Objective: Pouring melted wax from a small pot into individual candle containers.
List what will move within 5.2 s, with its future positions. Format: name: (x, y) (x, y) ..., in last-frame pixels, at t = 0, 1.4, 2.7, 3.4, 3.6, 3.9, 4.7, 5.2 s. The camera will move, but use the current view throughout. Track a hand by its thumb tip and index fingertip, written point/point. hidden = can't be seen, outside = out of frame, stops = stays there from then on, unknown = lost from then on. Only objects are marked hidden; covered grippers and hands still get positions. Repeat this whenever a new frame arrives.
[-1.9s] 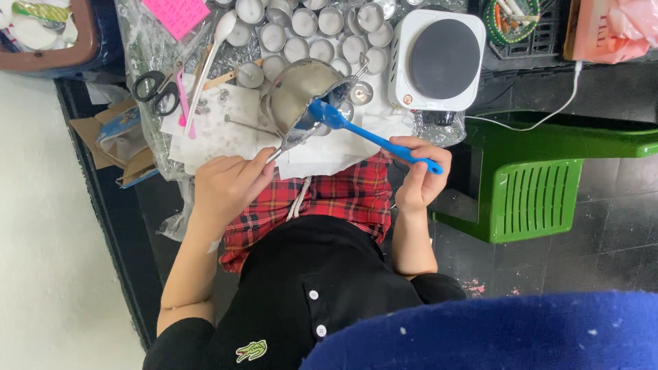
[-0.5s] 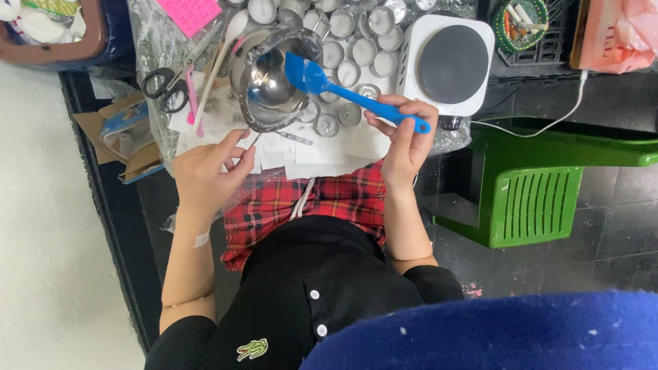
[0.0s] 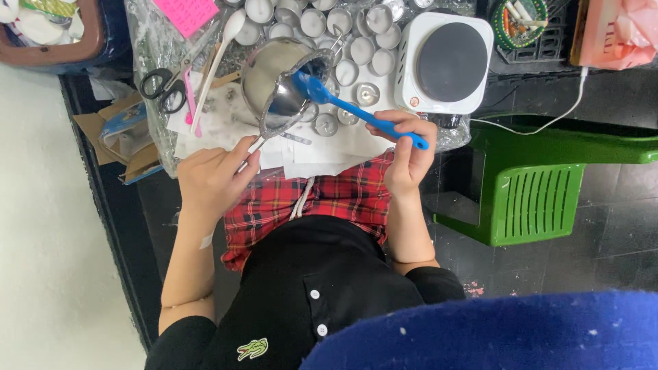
small steel melting pot: (285, 82) (258, 50) (273, 46) (241, 40) (243, 38) (251, 37) (250, 41) (234, 43)
blue silicone spatula: (357, 111) (342, 74) (355, 72) (322, 64) (319, 63) (332, 69) (332, 69) (318, 58)
left hand: (253, 152)/(252, 139) (246, 127)/(238, 111) (258, 121)/(250, 105) (236, 114)/(227, 98) (236, 114)/(227, 98) (238, 112)/(231, 97) (237, 117)/(229, 104) (232, 120)/(222, 104)
right hand: (406, 135)/(401, 126) (396, 94)/(392, 85) (412, 92)/(407, 83) (373, 79)/(367, 73) (367, 84)/(363, 76) (384, 91)/(379, 81) (384, 92)/(379, 81) (377, 68)/(371, 64)

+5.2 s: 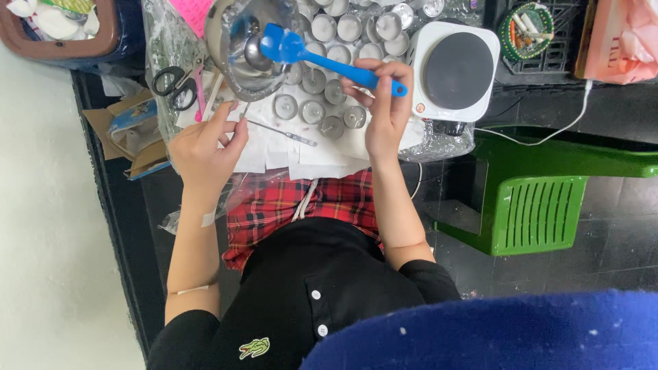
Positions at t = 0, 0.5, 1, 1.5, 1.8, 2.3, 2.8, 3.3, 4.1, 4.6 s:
small steel melting pot: (250, 47) (230, 45) (231, 45) (233, 45) (226, 49) (254, 73) (263, 79) (266, 83) (261, 81) (290, 79)
blue silicone spatula: (330, 65) (299, 74) (301, 76) (307, 69) (314, 68) (328, 92) (337, 106) (337, 117) (341, 109) (372, 110)
left hand: (243, 121)/(234, 105) (223, 122)/(216, 107) (222, 119)/(215, 107) (224, 120)/(218, 106) (222, 125)/(210, 107) (233, 143)/(226, 130) (237, 149)/(235, 139) (239, 153)/(238, 142) (236, 149)/(232, 136) (256, 146)/(254, 132)
right hand: (386, 77)/(380, 72) (342, 89)/(337, 84) (342, 95)/(333, 87) (354, 85)/(347, 77) (371, 78)/(362, 72) (376, 109)/(370, 101) (384, 128)/(375, 119) (382, 136)/(374, 128) (391, 124)/(383, 115) (426, 127)/(416, 118)

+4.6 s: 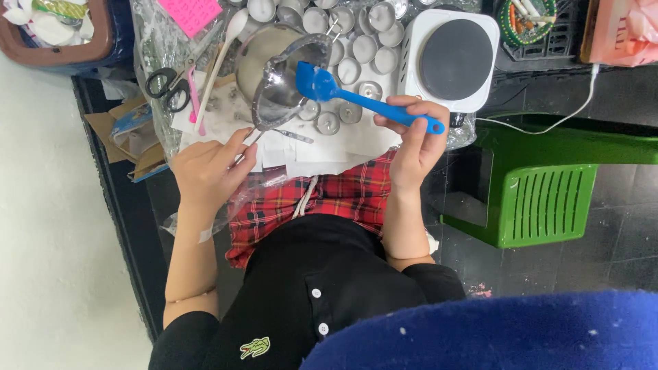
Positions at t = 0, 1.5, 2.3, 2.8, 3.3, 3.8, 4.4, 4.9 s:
small steel melting pot: (282, 74) (329, 101) (344, 83) (354, 87) (355, 89) (345, 74) (298, 43) (322, 55)
blue silicone spatula: (367, 103) (394, 143) (410, 123) (414, 140) (414, 143) (419, 116) (383, 79) (385, 98)
left hand: (251, 144)/(248, 130) (279, 165)/(286, 150) (295, 147)/(299, 133) (299, 151)/(309, 136) (298, 151)/(309, 138) (299, 139)/(300, 126) (270, 118)/(264, 100) (281, 126)/(285, 114)
right hand: (423, 118)/(414, 109) (432, 170)/(426, 156) (454, 158)/(449, 143) (455, 170)/(449, 156) (452, 172)/(445, 157) (473, 147)/(467, 134) (435, 102)/(432, 92) (420, 119)/(413, 111)

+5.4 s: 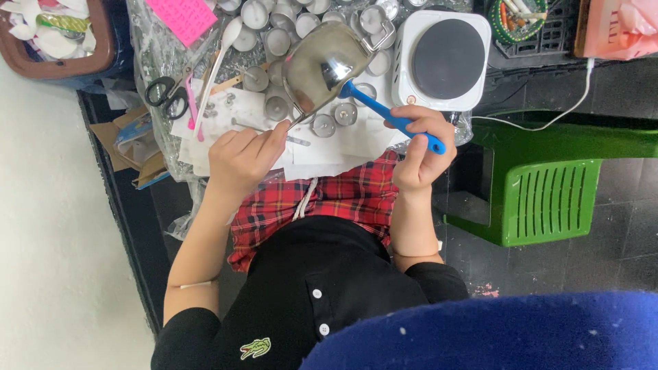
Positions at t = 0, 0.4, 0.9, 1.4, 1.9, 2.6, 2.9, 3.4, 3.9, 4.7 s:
small steel melting pot: (325, 65) (327, 65) (329, 66) (330, 66) (331, 65) (330, 64) (321, 59) (315, 53) (312, 50) (291, 47)
blue silicone spatula: (386, 113) (382, 117) (378, 128) (379, 126) (383, 125) (383, 127) (387, 127) (388, 122) (384, 122) (393, 119)
left hand: (277, 134)/(286, 122) (276, 135)/(284, 123) (277, 133)/(282, 124) (275, 137)/(283, 124) (276, 134)/(284, 124) (276, 129)/(283, 122) (275, 129)/(278, 119) (270, 125)/(271, 115) (269, 123)/(268, 114) (266, 119)/(255, 100)
right hand: (421, 134)/(413, 123) (400, 145)/(409, 138) (398, 159)/(397, 160) (398, 152)/(395, 154) (401, 151)/(400, 151) (410, 155)/(407, 158) (420, 160)/(417, 161) (421, 151)/(418, 150) (414, 151)/(412, 151) (423, 146)/(422, 143)

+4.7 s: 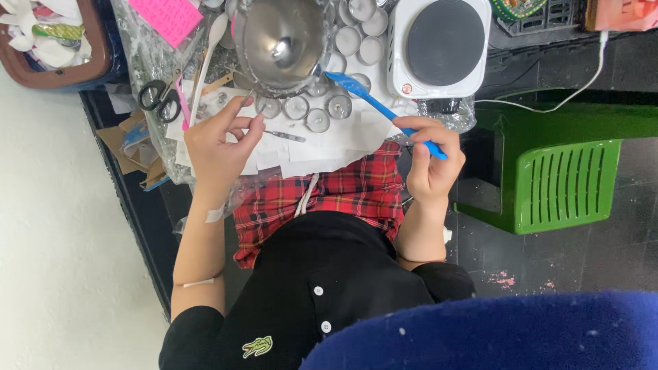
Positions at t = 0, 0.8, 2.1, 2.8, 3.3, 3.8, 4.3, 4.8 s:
small steel melting pot: (281, 43) (264, 37) (414, 25) (482, 22) (481, 22) (486, 18) (488, 21) (494, 23)
blue silicone spatula: (387, 112) (413, 113) (564, 90) (557, 63) (557, 57) (548, 63) (570, 57) (536, 53)
left hand: (260, 118)/(248, 99) (238, 118)/(243, 103) (347, 116)/(349, 85) (407, 112)/(409, 78) (405, 118)/(400, 75) (408, 112)/(406, 71) stops
right hand: (419, 139)/(418, 136) (486, 128)/(468, 124) (650, 136)/(618, 119) (577, 89)/(571, 84) (583, 67)/(573, 70) (591, 60)/(567, 68) (604, 57)/(579, 67) (580, 68)/(590, 56)

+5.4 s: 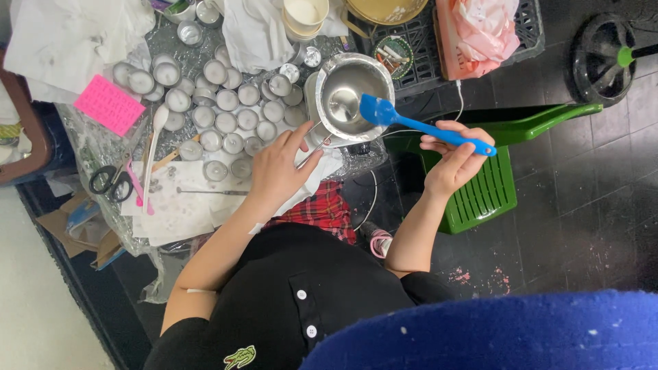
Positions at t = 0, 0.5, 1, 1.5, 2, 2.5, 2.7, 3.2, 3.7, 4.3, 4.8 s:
small steel melting pot: (353, 97) (352, 99) (341, 108) stops
blue silicone spatula: (426, 128) (401, 108) (398, 78) (321, 123) stops
thin metal pick: hidden hidden hidden hidden hidden hidden hidden hidden (87, 155) (199, 158) (320, 142)
left hand: (319, 154)/(312, 123) (320, 152)/(312, 123) (320, 157)/(302, 116) (189, 178)/(183, 164) (190, 185)/(180, 171) (160, 174)/(152, 169) (147, 163)/(139, 161) (141, 153)/(133, 153) (98, 152)/(90, 152) (186, 162)/(184, 155) (305, 158)/(298, 141)
right hand: (473, 144)/(467, 131) (448, 107)/(439, 99) (446, 79)/(453, 61) (296, 159)/(297, 143) (210, 179)/(209, 171) (206, 182)/(202, 172) (200, 182)/(196, 172) (192, 201)/(190, 191) (179, 217)/(171, 206) (243, 166)/(230, 165) (344, 150)/(341, 145)

